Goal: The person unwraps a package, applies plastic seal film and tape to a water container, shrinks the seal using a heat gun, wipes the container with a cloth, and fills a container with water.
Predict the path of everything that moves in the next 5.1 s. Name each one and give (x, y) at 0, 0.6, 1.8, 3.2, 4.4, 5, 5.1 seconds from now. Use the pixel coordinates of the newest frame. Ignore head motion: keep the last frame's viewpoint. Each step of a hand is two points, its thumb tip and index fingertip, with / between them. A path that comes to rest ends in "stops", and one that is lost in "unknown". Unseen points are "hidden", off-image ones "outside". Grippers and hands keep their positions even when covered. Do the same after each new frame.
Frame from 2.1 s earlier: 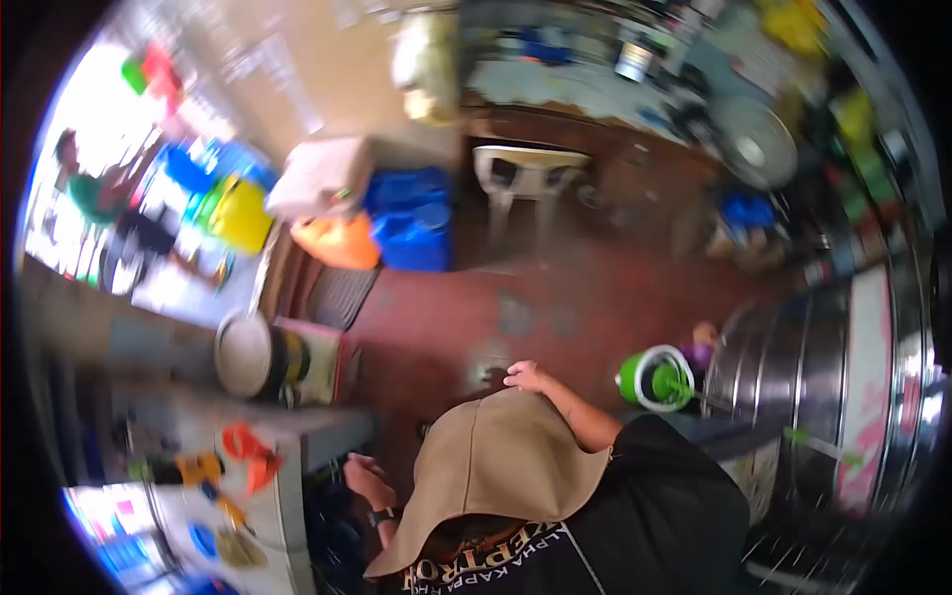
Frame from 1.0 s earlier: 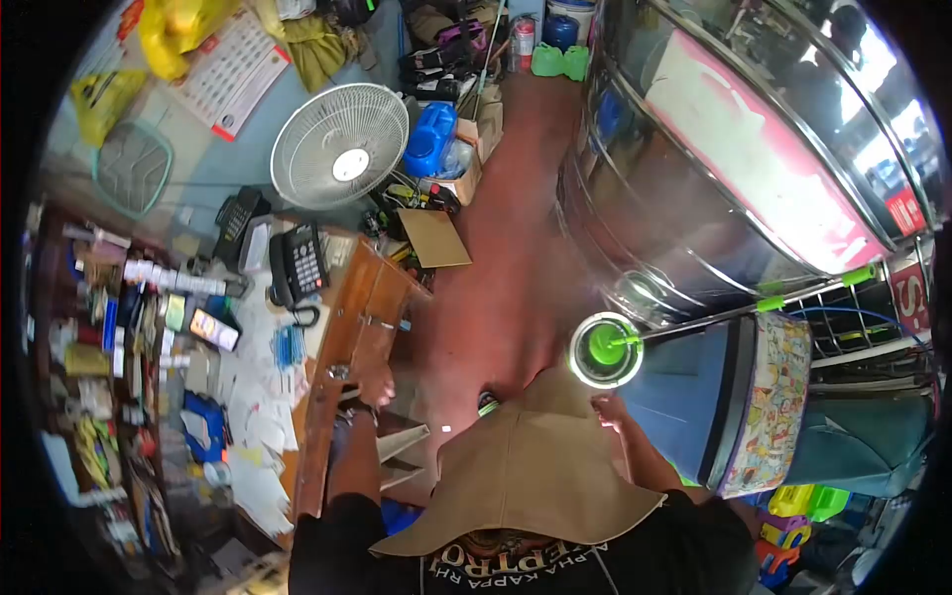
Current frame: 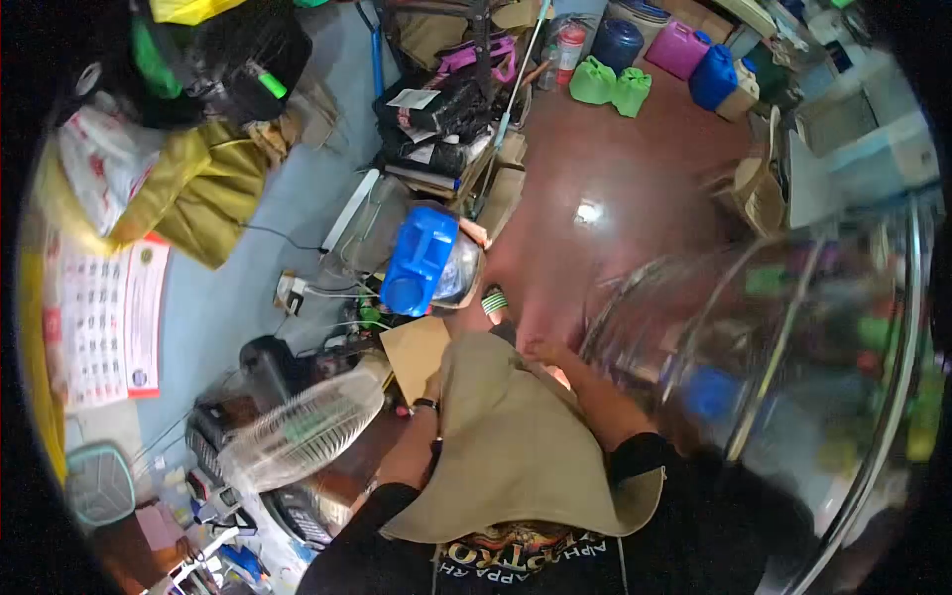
black parcel with red FRAGILE tape: (428, 110) (428, 110) (468, 162) (406, 121) stops
crumpled black plastic package with white label: (443, 146) (443, 146) (443, 146) (508, 124) (588, 141) (564, 165) (566, 154)
left hand: (453, 371)/(453, 379) (429, 181)/(436, 187) (471, 166)/(468, 169) (428, 139)/(422, 148) (572, 111)/(554, 114) (589, 112)/(566, 110) (597, 103)/(574, 102)
right hand: (528, 342)/(525, 338) (536, 154)/(533, 156) (491, 132)/(497, 147) (510, 79)/(501, 67) outside (639, 23)/(628, 20) outside

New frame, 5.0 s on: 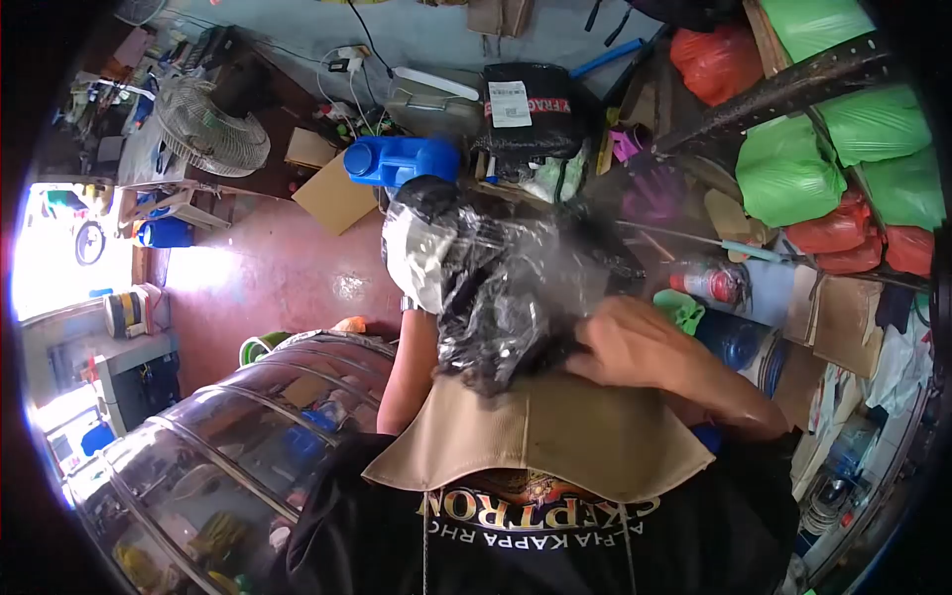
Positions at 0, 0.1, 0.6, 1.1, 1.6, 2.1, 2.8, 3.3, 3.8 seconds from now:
crumpled black plastic package with white label: (491, 283) (504, 283) (561, 251) (559, 281) (587, 302) (598, 299) (619, 291) (579, 272) (555, 272)
left hand: (427, 291)/(457, 266) (439, 299)/(469, 275) (453, 224)/(481, 210) (485, 228)/(513, 222) (528, 270)/(529, 231) (502, 243)/(534, 245) (542, 287)/(575, 248) (513, 206)/(540, 183) (522, 219)/(533, 217)
right hand: (578, 360)/(596, 344) (596, 360)/(596, 327) (636, 279)/(632, 253) (614, 341)/(621, 325) (609, 316)/(598, 292) (627, 306)/(620, 289) (643, 323)/(644, 319) (574, 311)/(595, 306) (605, 328)/(595, 307)

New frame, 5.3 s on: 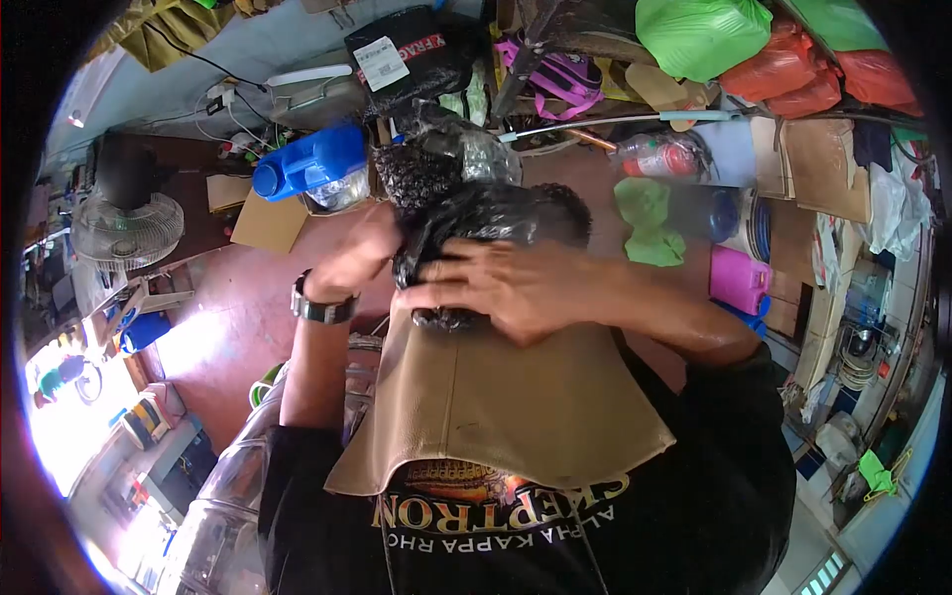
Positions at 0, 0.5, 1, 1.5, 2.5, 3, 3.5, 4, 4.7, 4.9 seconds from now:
crumpled black plastic package with white label: (469, 216) (469, 210) (473, 199) (470, 191) (490, 244) (470, 262) (489, 248) (485, 228) (474, 246) (484, 237)
left hand: (423, 248)/(441, 193) (423, 206)/(425, 184) (464, 214)/(467, 198) (489, 216)/(488, 191) (406, 249)/(389, 185) (341, 252)/(369, 184) (385, 235)/(369, 202) (378, 239)/(371, 190) (414, 259)/(392, 213) (422, 257)/(390, 229)
right hand: (491, 308)/(400, 297) (545, 266)/(540, 255) (487, 220)/(486, 210) (515, 229)/(498, 213) unknown

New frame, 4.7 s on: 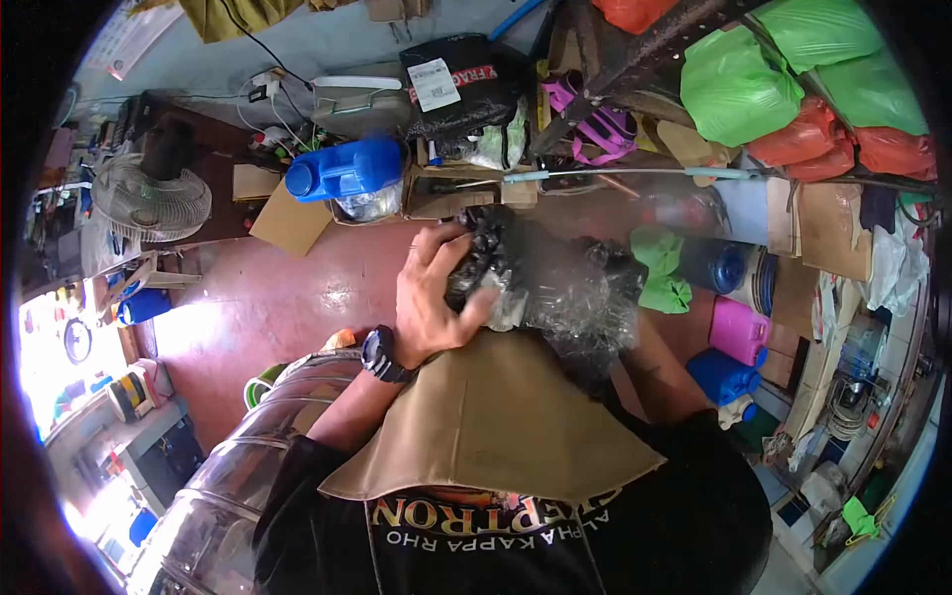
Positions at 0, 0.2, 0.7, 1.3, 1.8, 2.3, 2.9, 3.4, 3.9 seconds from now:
crumpled black plastic package with white label: (543, 283) (547, 276) (512, 277) (554, 282) (572, 307) (566, 289) (516, 264) (517, 260) (510, 256)
left hand: (484, 287)/(472, 241) (485, 285)/(461, 255) (437, 264)/(436, 243) (457, 232)/(459, 218) (469, 257)/(470, 249) (544, 265)/(513, 253) (482, 252)/(480, 244) (520, 266)/(478, 226) (481, 274)/(489, 258)

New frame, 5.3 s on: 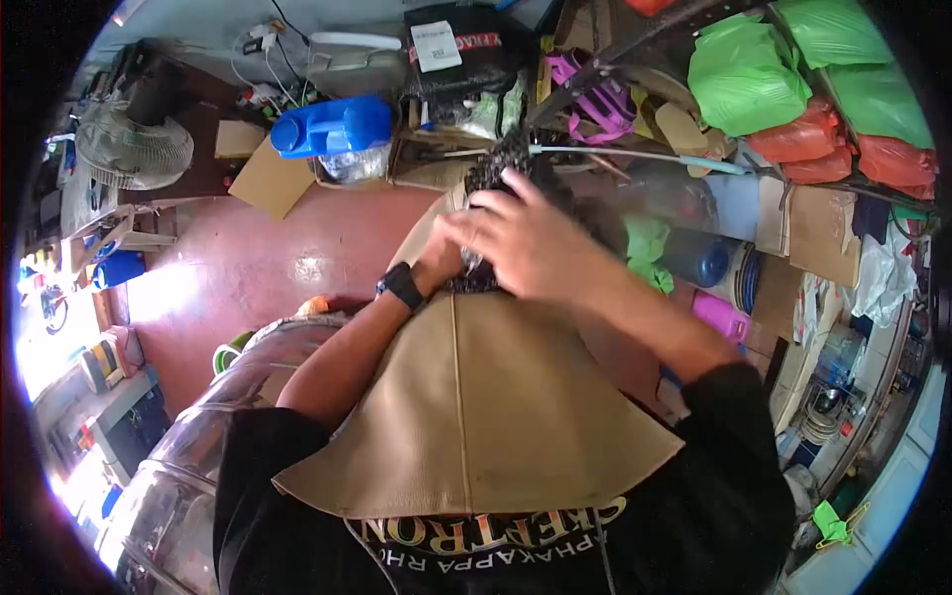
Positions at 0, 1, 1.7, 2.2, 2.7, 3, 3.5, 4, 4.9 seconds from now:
crumpled black plastic package with white label: (506, 205) (505, 218) (511, 207) (512, 195) (521, 170) (507, 188) (506, 162) (491, 192) (419, 176)
left hand: (475, 236)/(487, 220) (453, 243)/(472, 224) (463, 217)/(474, 206) (477, 224)/(476, 187) (477, 182)/(469, 151) (471, 191)/(483, 174) (505, 176)/(504, 162) (463, 203)/(466, 192) (364, 194)/(357, 182)
right hand: (490, 250)/(458, 224) (525, 293)/(519, 279) (500, 226)/(535, 233) (491, 205)/(517, 198) (526, 159)/(524, 157) (558, 160)/(559, 166) (544, 126)/(545, 123) (479, 189)/(479, 183) (390, 178)/(396, 173)

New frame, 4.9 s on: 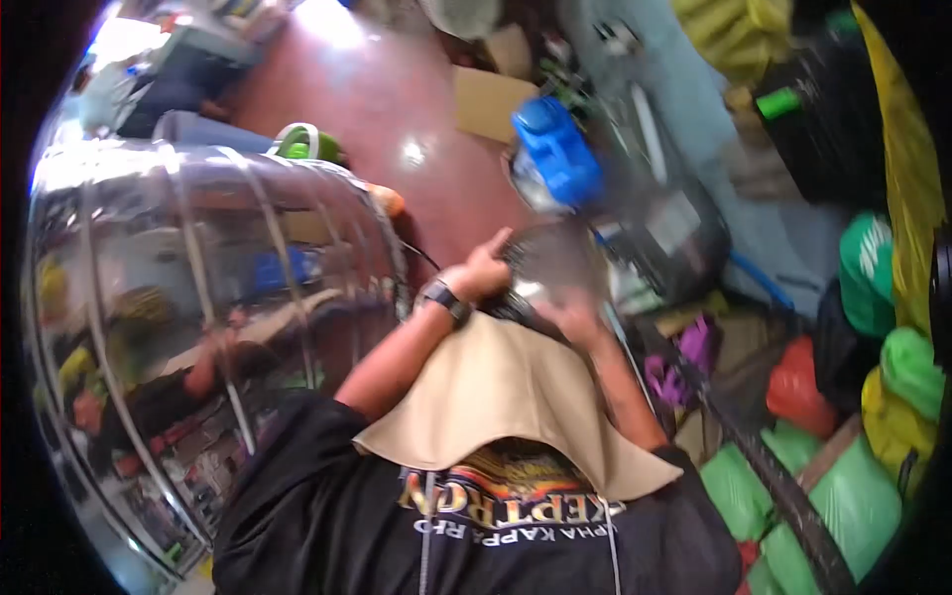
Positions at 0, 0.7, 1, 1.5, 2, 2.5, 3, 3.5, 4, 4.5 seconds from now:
crumpled black plastic package with white label: (550, 275) (563, 249) (575, 260) (521, 228) (684, 288) (702, 285) (702, 285) (702, 285) hidden hidden
roll of clear packing tape: hidden hidden hidden (552, 317) (654, 428) (681, 436) (568, 99) (395, 20) (282, 6) (255, 9)
clear plastic wrapper: hidden hidden hidden hidden hidden hidden hidden hidden (297, 2) outside
left hand: (515, 264)/(522, 248) (524, 245)/(551, 243) (561, 230)/(557, 223) (544, 235)/(536, 231) (717, 227)/(702, 226) (771, 254)/(768, 257) (556, 107)/(559, 94) (382, 6)/(389, 7) (257, 6)/(273, 8) (257, 3)/(253, 2)
right hand: (538, 304)/(544, 299) (527, 250)/(555, 258) (527, 257)/(554, 266) (529, 314)/(572, 312) (639, 450)/(648, 443) (674, 480)/(683, 449) (553, 154)/(550, 152) (392, 50)/(401, 34) (295, 3)/(302, 0) outside

